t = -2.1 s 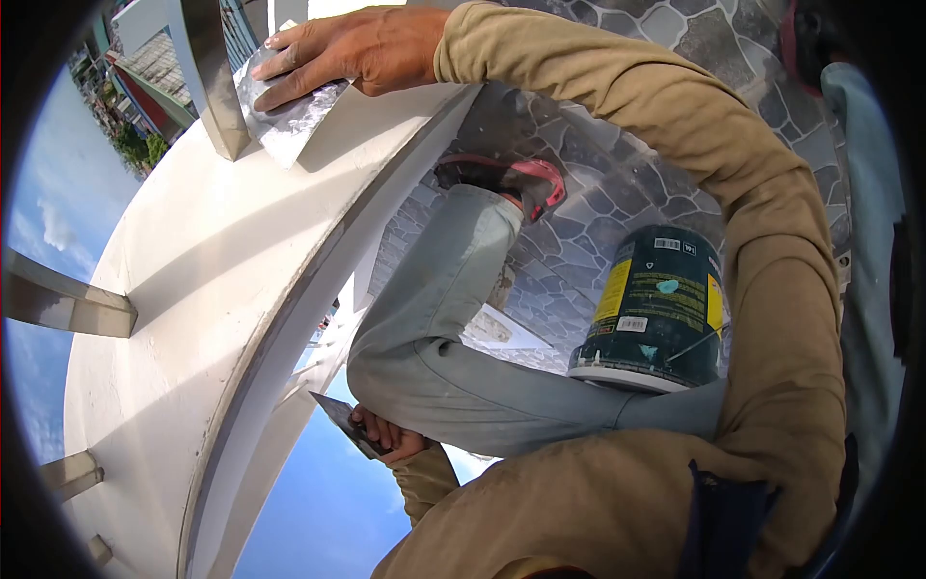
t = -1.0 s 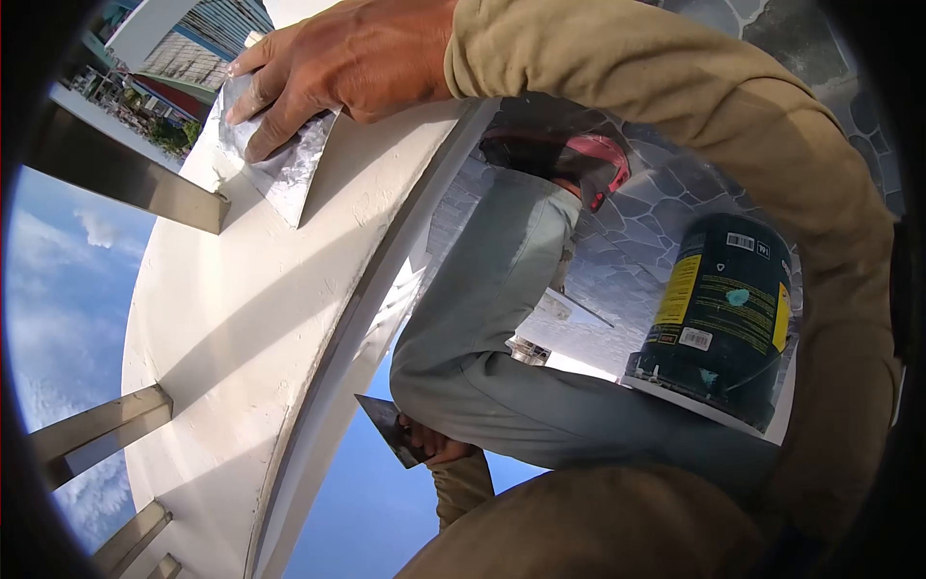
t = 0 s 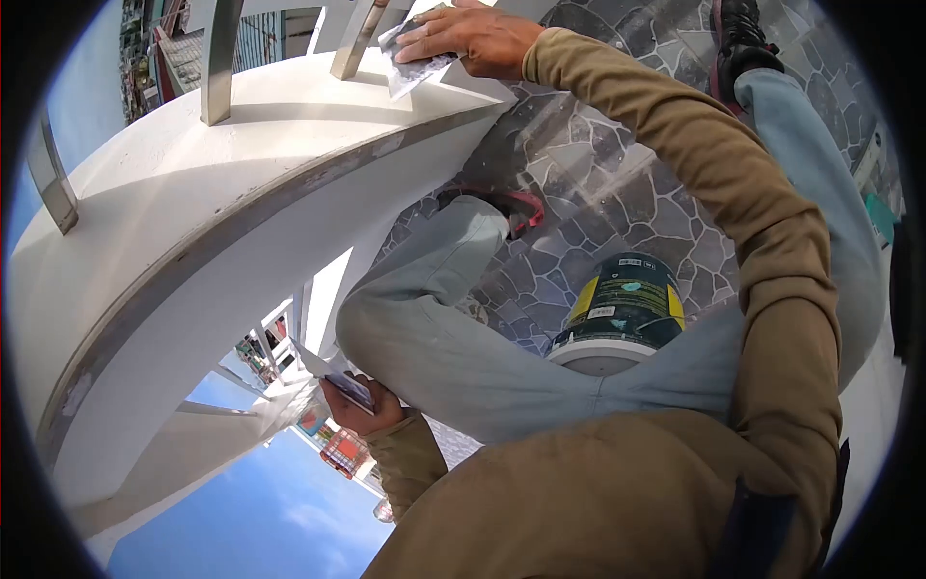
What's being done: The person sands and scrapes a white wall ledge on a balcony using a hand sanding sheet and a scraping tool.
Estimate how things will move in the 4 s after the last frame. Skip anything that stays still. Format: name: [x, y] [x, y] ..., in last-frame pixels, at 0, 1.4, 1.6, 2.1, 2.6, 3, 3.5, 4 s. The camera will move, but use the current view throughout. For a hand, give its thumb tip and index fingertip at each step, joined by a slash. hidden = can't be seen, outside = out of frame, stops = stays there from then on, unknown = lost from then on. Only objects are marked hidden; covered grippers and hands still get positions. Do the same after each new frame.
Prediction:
putty-smeared metal scraper with white grip: [417, 61] [409, 88] [393, 98] [400, 98] [380, 98] [393, 85] [390, 94] [387, 96]
wide metal scraper with a dab of putty: [336, 379] [315, 353] [312, 345] [314, 336] stops
left hand: [329, 384]/[336, 374] [320, 355]/[330, 351] [323, 346]/[330, 344] [326, 337]/[332, 336] stops
right hand: [456, 46]/[400, 52] [426, 66]/[425, 54] [421, 73]/[420, 66] [422, 74]/[418, 70] [402, 66]/[405, 68] [415, 54]/[413, 54] [406, 66]/[406, 64] [408, 66]/[404, 55]

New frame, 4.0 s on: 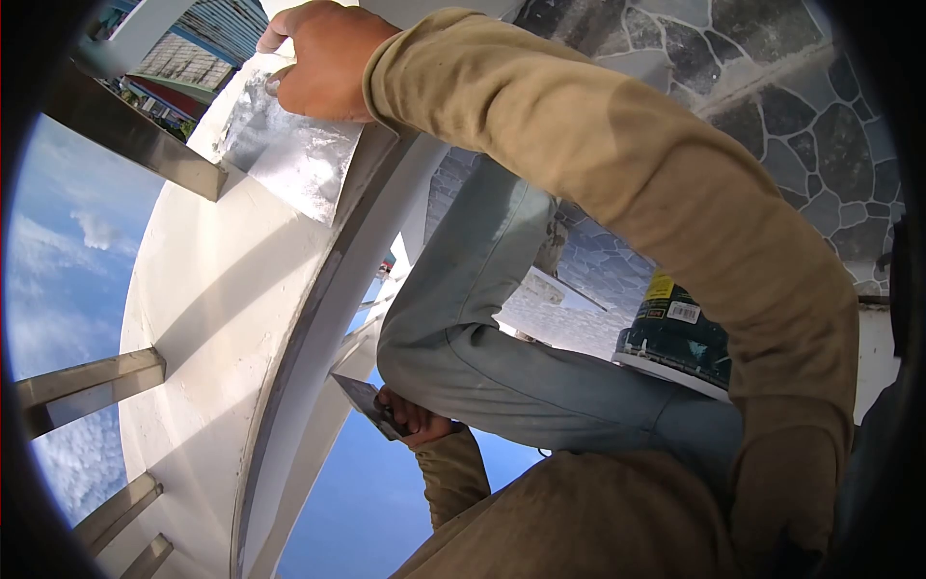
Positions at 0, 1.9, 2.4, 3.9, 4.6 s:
putty-smeared metal scraper with white grip: [291, 145] hidden hidden [270, 408] [350, 29]
wide metal scraper with a dab of putty: [369, 405] [405, 403] [448, 485] [411, 404] [393, 400]
left hand: [378, 398]/[383, 400] [406, 403]/[399, 396] [407, 478]/[416, 478] [389, 417]/[387, 393] [395, 395]/[394, 384]

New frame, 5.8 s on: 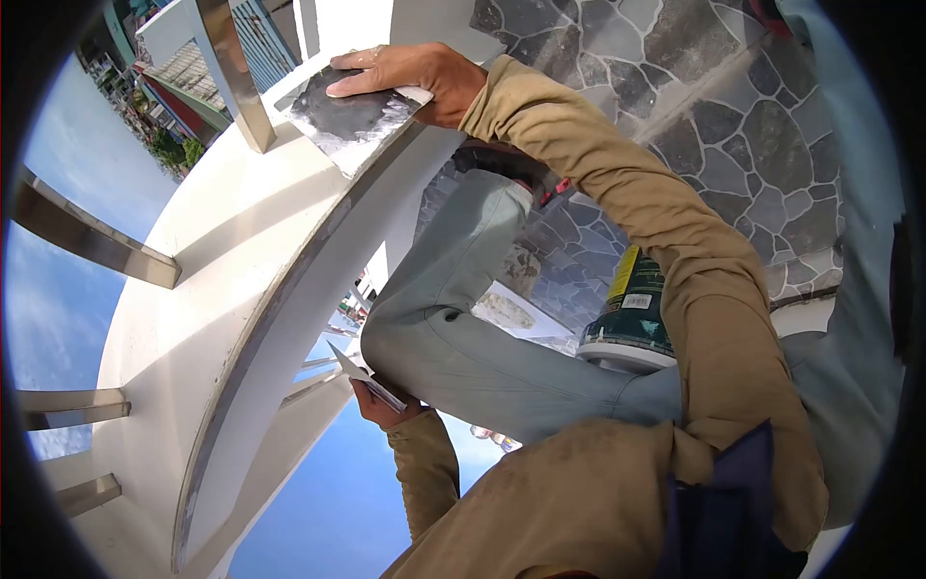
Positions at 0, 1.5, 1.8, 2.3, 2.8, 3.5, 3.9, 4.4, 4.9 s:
putty-smeared metal scraper with white grip: [352, 116] [307, 107] [313, 119] [315, 110] [313, 106] [306, 113] [323, 131] stops
right hand: [380, 118]/[337, 93] [344, 78]/[300, 85] [343, 84]/[300, 92] [340, 83]/[298, 94] [348, 74]/[306, 87] [337, 81]/[292, 98] [361, 103]/[347, 100] [360, 88]/[299, 114] [354, 87]/[307, 117]

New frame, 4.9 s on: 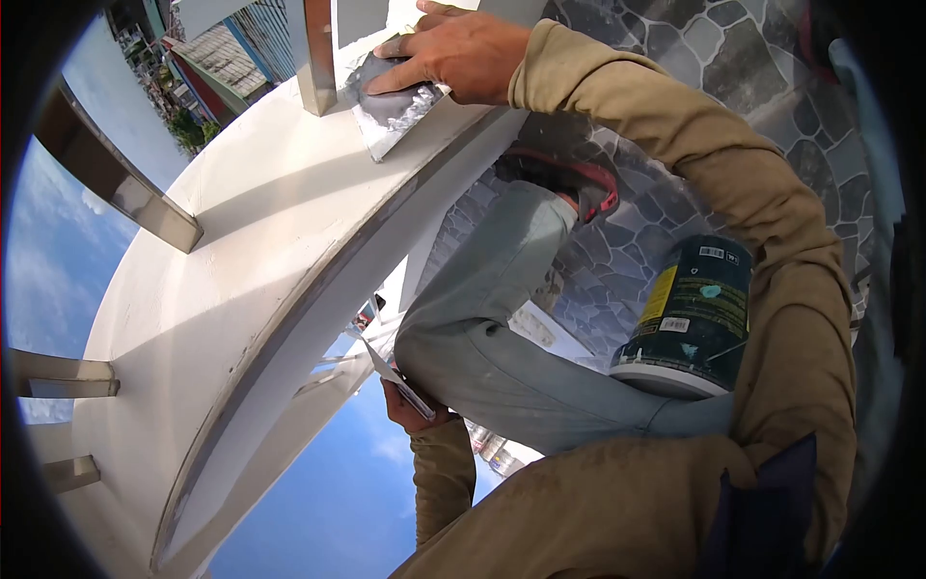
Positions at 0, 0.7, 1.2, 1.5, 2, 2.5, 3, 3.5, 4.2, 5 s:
putty-smeared metal scraper with white grip: [394, 98] [367, 56] [340, 96] [343, 104] [406, 106] [399, 38] [374, 60] [398, 76] [376, 103] [317, 299]
wide metal scraper with a dab of putty: [394, 376] [402, 380] [403, 379] [402, 381] [402, 380] [402, 380] [402, 380] [402, 380] [403, 379] [434, 415]
right hand: [436, 62]/[378, 85] [417, 30]/[372, 0] [404, 58]/[357, 65] [394, 69]/[344, 80] [458, 95]/[405, 99] [442, 43]/[428, 31] [417, 65]/[401, 53] [436, 82]/[410, 69] [432, 112]/[392, 105] [377, 316]/[351, 295]

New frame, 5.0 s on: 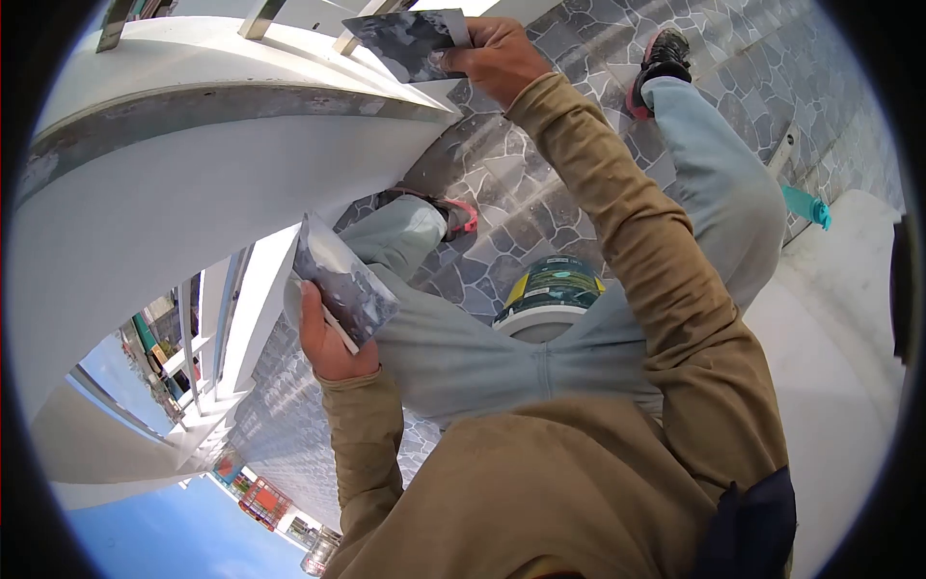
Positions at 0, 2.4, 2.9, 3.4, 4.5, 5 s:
putty-smeared metal scraper with white grip: [407, 43] hidden [756, 144] [437, 201] [429, 61] [408, 63]
wide metal scraper with a dab of putty: [344, 285] [289, 322] [303, 321] [385, 284] [305, 325] [298, 327]
left hand: [302, 287]/[314, 259] [286, 310]/[299, 299] [287, 308]/[306, 291] [339, 271]/[364, 246] [276, 320]/[296, 292] [271, 319]/[288, 299]
right hand: [433, 59]/[421, 51] [760, 177]/[769, 174] [765, 144]/[765, 133] [501, 159]/[447, 160] [432, 74]/[445, 62] [414, 74]/[419, 66]

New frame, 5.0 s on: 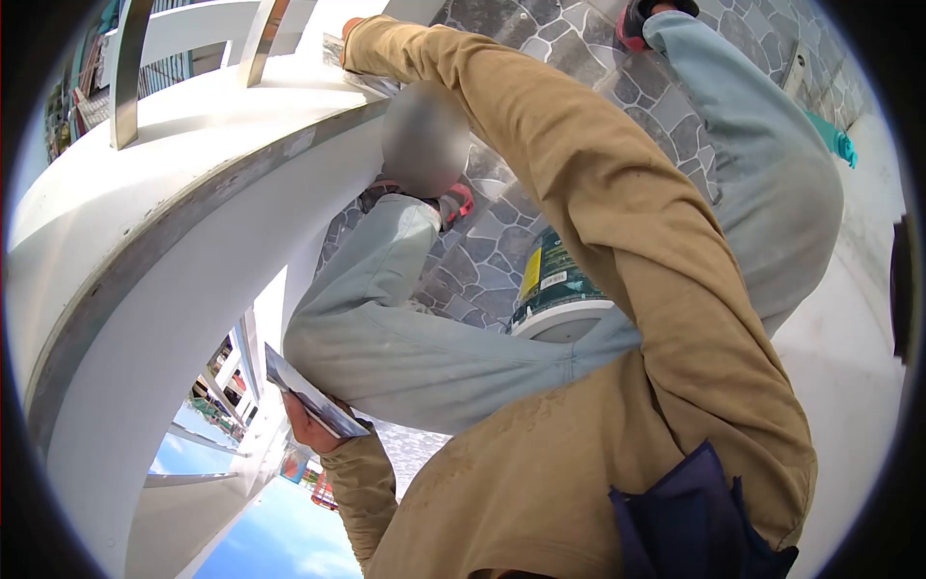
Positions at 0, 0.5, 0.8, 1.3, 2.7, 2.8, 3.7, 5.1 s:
putty-smeared metal scraper with white grip: [339, 56] [319, 64] [334, 46] [318, 70] [348, 67] [346, 67] [384, 36] [386, 96]
left hand: [282, 395]/[293, 369] [280, 398]/[306, 398] [280, 394]/[302, 391] [280, 396]/[308, 405] [278, 394]/[305, 398] [277, 394]/[306, 401] [277, 394]/[298, 388] [283, 395]/[297, 385]
right hand: [349, 67]/[353, 54] [327, 74]/[325, 59] [348, 58]/[339, 46] [344, 78]/[345, 69] [361, 74]/[364, 59] [358, 76]/[359, 60] [400, 36]/[401, 23] [415, 101]/[391, 87]

